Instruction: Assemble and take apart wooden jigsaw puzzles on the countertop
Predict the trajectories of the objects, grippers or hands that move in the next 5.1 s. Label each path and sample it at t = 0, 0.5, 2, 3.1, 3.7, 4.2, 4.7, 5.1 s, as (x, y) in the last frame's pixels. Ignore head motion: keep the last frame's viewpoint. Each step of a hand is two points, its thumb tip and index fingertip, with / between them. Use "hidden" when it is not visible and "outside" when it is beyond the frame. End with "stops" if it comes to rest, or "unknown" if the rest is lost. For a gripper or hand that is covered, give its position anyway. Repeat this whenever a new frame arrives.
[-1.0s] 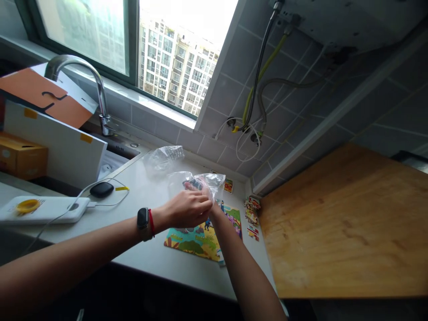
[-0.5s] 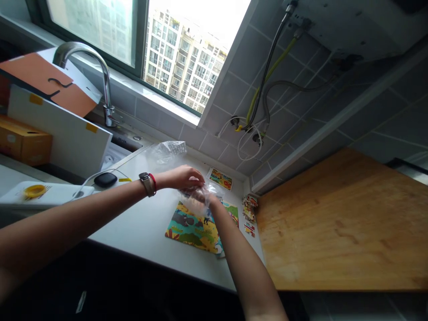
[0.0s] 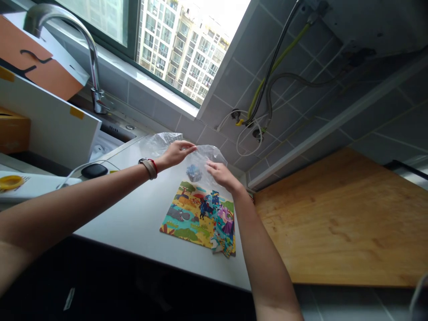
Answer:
clear plastic bag containing puzzle pieces: (203, 164) (201, 155) (197, 154) (195, 162) (193, 155) stops
stack of dark blue puzzle pieces: (206, 207) (205, 207) (199, 205) (214, 185) (216, 196) (216, 197) (218, 194) (216, 209)
left hand: (199, 148)/(197, 150) (202, 138)/(202, 141) (196, 173)/(192, 169) (202, 148)/(203, 149) (203, 186)/(203, 181) (201, 188)/(202, 182) (201, 192)/(203, 186) (200, 193)/(203, 186)
right hand: (202, 166)/(202, 167) (204, 219)/(204, 201) (197, 214)/(200, 204) (210, 184)/(213, 181) (215, 208)/(213, 193) (215, 207)/(213, 196) (215, 205)/(217, 198) (216, 223)/(215, 210)

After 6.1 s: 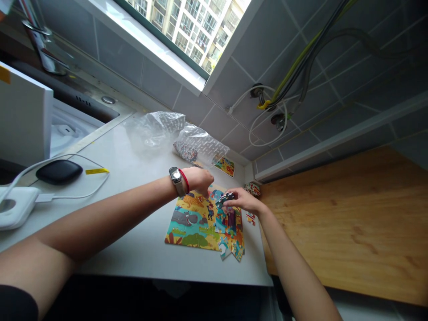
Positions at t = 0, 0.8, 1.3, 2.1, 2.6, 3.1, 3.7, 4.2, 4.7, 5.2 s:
stack of dark blue puzzle pieces: (226, 199) (224, 207) (224, 210) (227, 203) (221, 221) (222, 220) (220, 221) (221, 223) stops
right hand: (222, 206)/(225, 203) (222, 218)/(223, 206) (222, 223)/(223, 207) (227, 211)/(230, 204) (218, 234)/(221, 220) (219, 231)/(223, 221) (217, 235)/(218, 217) (221, 236)/(219, 218) (219, 238)/(219, 222) (218, 237)/(218, 222)

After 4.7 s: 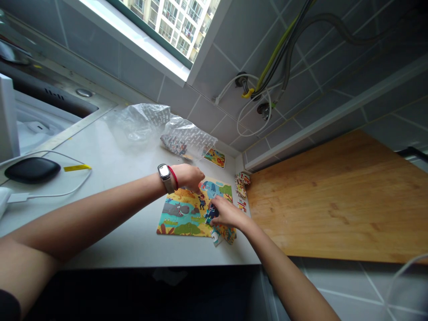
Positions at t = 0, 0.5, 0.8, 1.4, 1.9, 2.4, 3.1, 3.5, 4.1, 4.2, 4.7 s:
stack of dark blue puzzle pieces: (212, 213) (211, 213) (212, 212) (212, 214) (211, 215) (213, 214) (217, 232) (223, 228) (225, 203) stops
right hand: (211, 226)/(211, 211) (210, 225)/(210, 211) (210, 223)/(210, 210) (213, 223)/(207, 205) (212, 225)/(209, 211) (213, 224)/(210, 212) (219, 247)/(215, 227) (221, 240)/(223, 223) (226, 214)/(223, 198) stops

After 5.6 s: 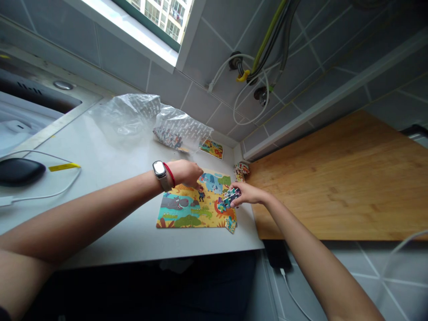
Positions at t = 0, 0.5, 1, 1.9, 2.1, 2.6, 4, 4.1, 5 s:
stack of dark blue puzzle pieces: (229, 197) (223, 202) (232, 216) (237, 204) (225, 177) (201, 175) (199, 177) (200, 176) (199, 145)
left hand: (197, 188)/(197, 180) (198, 190)/(197, 181) (200, 189)/(198, 179) (223, 187)/(228, 173) (230, 165)/(231, 160) (207, 160)/(210, 166) (209, 161)/(213, 167) (210, 161)/(213, 167) (215, 195)/(208, 198)
right hand: (229, 207)/(230, 194) (222, 216)/(220, 198) (230, 232)/(229, 213) (228, 215)/(237, 201) (218, 180)/(229, 172) (198, 182)/(204, 168) (200, 180)/(202, 165) (200, 179)/(203, 165) (198, 141)/(201, 138)

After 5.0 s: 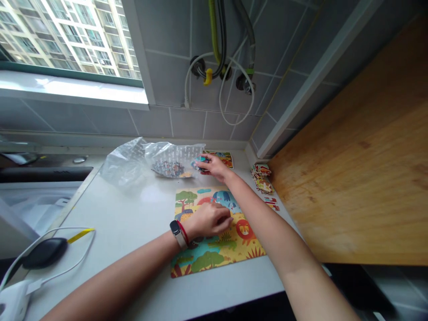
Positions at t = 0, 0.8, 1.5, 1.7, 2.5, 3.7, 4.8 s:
stack of dark blue puzzle pieces: (201, 163) (179, 168) stops
left hand: (229, 218)/(223, 225) (229, 218)/(224, 223) (229, 228)/(232, 226) (212, 263)/(219, 253) (255, 264)/(255, 248) (260, 252)/(258, 247) (251, 261)/(260, 247)
right hand: (193, 163)/(197, 157) (204, 168)/(202, 167) (278, 237)/(270, 232) (303, 246)/(291, 245) (308, 252)/(299, 256) (300, 246)/(292, 250) (266, 256)/(260, 243)

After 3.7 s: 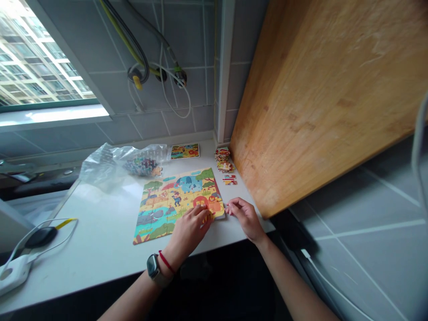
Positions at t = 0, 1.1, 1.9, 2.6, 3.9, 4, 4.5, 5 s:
bunch of yellow-orange safari puzzle pieces: (218, 208) (222, 208) (221, 196) (222, 194) (219, 183) (219, 183) (216, 172) (216, 170)
left hand: (210, 218)/(210, 215) (202, 226)/(209, 213) (181, 224)/(187, 225) (180, 225)/(185, 226) stops
right hand: (230, 204)/(230, 210) (214, 220)/(209, 210) (211, 204)/(209, 194) (208, 195)/(218, 197) (203, 188)/(211, 185) (203, 187)/(211, 185) (199, 173)/(204, 174) (199, 176)/(207, 169)

